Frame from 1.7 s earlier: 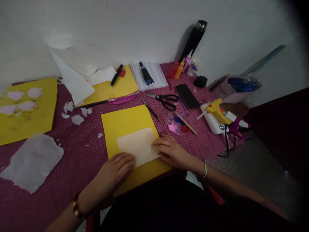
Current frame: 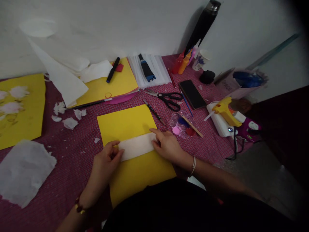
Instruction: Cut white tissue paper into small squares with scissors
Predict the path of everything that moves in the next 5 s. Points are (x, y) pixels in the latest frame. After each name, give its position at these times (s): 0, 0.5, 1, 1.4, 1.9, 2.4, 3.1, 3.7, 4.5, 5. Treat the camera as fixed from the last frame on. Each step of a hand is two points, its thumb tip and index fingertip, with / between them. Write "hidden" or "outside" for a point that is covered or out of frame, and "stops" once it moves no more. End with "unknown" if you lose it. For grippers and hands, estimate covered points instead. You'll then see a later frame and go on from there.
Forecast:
black-handled scissors: (164, 97) (164, 97) (164, 97) (164, 97) (164, 97) (162, 96) (163, 110) (128, 151) (130, 147) (130, 147)
white tissue paper piece: (138, 146) (138, 146) (132, 150) (138, 145) (143, 144) (116, 140) (68, 135) (74, 135) (85, 137) (96, 135)
left hand: (122, 149)/(120, 144) (122, 149)/(120, 142) (121, 145)/(117, 137) (132, 144)/(136, 135) (142, 147)/(145, 147) unknown
right hand: (155, 141)/(150, 130) (157, 140)/(151, 132) (144, 153)/(143, 152) (146, 157)/(138, 151) (145, 157)/(141, 154) (173, 103)/(171, 97) (162, 124)/(153, 102) (144, 156)/(131, 156) (144, 150)/(133, 153) (146, 149)/(132, 152)

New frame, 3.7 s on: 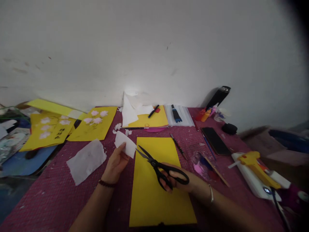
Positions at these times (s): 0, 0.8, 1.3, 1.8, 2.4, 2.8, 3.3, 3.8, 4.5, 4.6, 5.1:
black-handled scissors: (158, 166) (160, 163) (159, 164) (160, 163) (161, 160) (160, 163) (161, 159) (164, 155) (163, 152) stops
white tissue paper piece: (125, 144) (133, 146) (139, 147) (142, 149) (143, 148) (143, 150) (145, 152) (139, 152) (156, 173) (160, 175) (158, 181)
left hand: (125, 144)/(125, 139) (136, 150)/(133, 145) (137, 149)/(137, 146) (143, 152)/(143, 147) (144, 155)/(144, 153) (145, 156)/(146, 155) (151, 165)/(152, 166) (139, 159)/(139, 151) (152, 176)/(152, 172) (155, 177)/(153, 177) (158, 174)/(156, 171)
right hand: (171, 173)/(159, 172) (172, 167)/(160, 170) (173, 168)/(159, 170) (173, 166)/(159, 169) (173, 165)/(160, 167) (174, 166)/(160, 169) (174, 162)/(162, 166) (175, 160)/(162, 161) (169, 161)/(165, 159) (168, 164)/(163, 162) (166, 165)/(167, 167)

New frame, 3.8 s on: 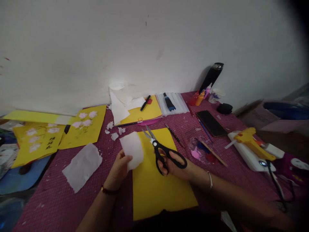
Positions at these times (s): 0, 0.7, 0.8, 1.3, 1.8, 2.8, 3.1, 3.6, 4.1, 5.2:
white tissue paper piece: (132, 150) (152, 167) (157, 169) (156, 174) (153, 160) (155, 165) (156, 158) (155, 158) (155, 160) (152, 157)
left hand: (134, 157)/(134, 149) (149, 172)/(149, 167) (152, 172)/(151, 171) (155, 168)/(153, 165) (143, 155)/(139, 146) (147, 161)/(146, 161) (147, 166)/(147, 162) (143, 159)/(143, 157) (139, 160)/(139, 162) (142, 156)/(136, 146)
right hand: (170, 152)/(158, 154) (165, 153)/(161, 152) (163, 156)/(159, 155) (163, 158)/(164, 159) (168, 152)/(167, 155) (165, 158)/(164, 156) (167, 154)/(165, 150) (169, 153)/(167, 151) (172, 156)/(172, 157) (171, 158)/(171, 162)

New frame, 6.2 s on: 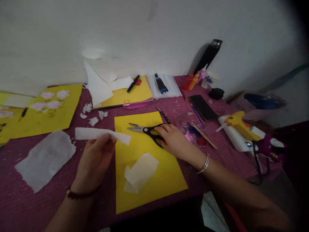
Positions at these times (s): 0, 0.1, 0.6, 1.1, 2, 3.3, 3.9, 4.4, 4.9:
black-handled scissors: (149, 131) (152, 131) (156, 130) (145, 153) (143, 151) (146, 150) (146, 150) (145, 148) (144, 148)
white tissue paper piece: (111, 134) (107, 132) (98, 132) (97, 133) (106, 136) (118, 138) (121, 142) (125, 145) (127, 147)
right hand: (159, 139)/(154, 130) (160, 139)/(155, 129) (160, 140)/(154, 127) (164, 159)/(145, 155) (165, 156)/(147, 155) (163, 154)/(149, 160) (161, 154)/(149, 162) (161, 150)/(147, 157) (162, 150)/(147, 157)

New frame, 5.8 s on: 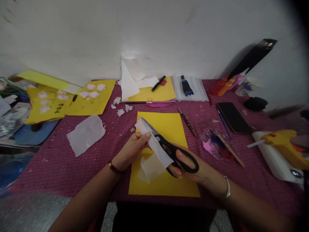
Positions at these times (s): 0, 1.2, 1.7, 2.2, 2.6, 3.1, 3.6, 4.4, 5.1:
black-handled scissors: (165, 143) (175, 127) stops
white tissue paper piece: (154, 142) (126, 132) stops
white tissue paper piece: (151, 168) (151, 168) (158, 163) (169, 160) (165, 143) (161, 146) (159, 144) stops
left hand: (152, 134)/(154, 142) (121, 122)/(119, 118) (142, 170)/(148, 158) (159, 161)/(154, 160) (149, 146)/(153, 146) (146, 154)/(145, 154) (146, 150)/(146, 154) (147, 142)/(142, 147) (146, 142)/(151, 132)
right hand: (178, 151)/(162, 156) (181, 137)/(179, 126) (179, 139)/(177, 127) (168, 167)/(158, 145) (174, 143)/(173, 144) (171, 149)/(171, 151) (171, 145)/(170, 147) (171, 143)/(170, 142) (170, 142)/(169, 139)

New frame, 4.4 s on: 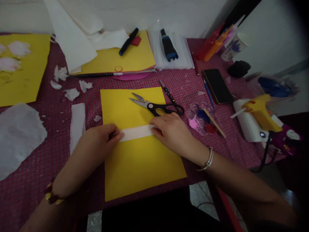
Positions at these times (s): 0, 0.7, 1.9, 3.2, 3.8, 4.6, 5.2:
black-handled scissors: (154, 107) (154, 107) (150, 100) (141, 129) (134, 147) (135, 147) (135, 142)
white tissue paper piece: (137, 133) (137, 132) (60, 105) (72, 109) (68, 110) (78, 112) (96, 118)
left hand: (121, 133)/(117, 140) (120, 132)/(126, 118) (72, 109)/(63, 108) (54, 109)/(44, 108) (55, 108)/(46, 112) (65, 109)/(62, 108) (81, 120)/(83, 121)
right hand: (153, 128)/(151, 127) (152, 126)/(150, 123) (166, 107)/(160, 100) (157, 141)/(137, 133) (154, 178)/(133, 158) (158, 176)/(133, 155) (157, 170)/(132, 153)

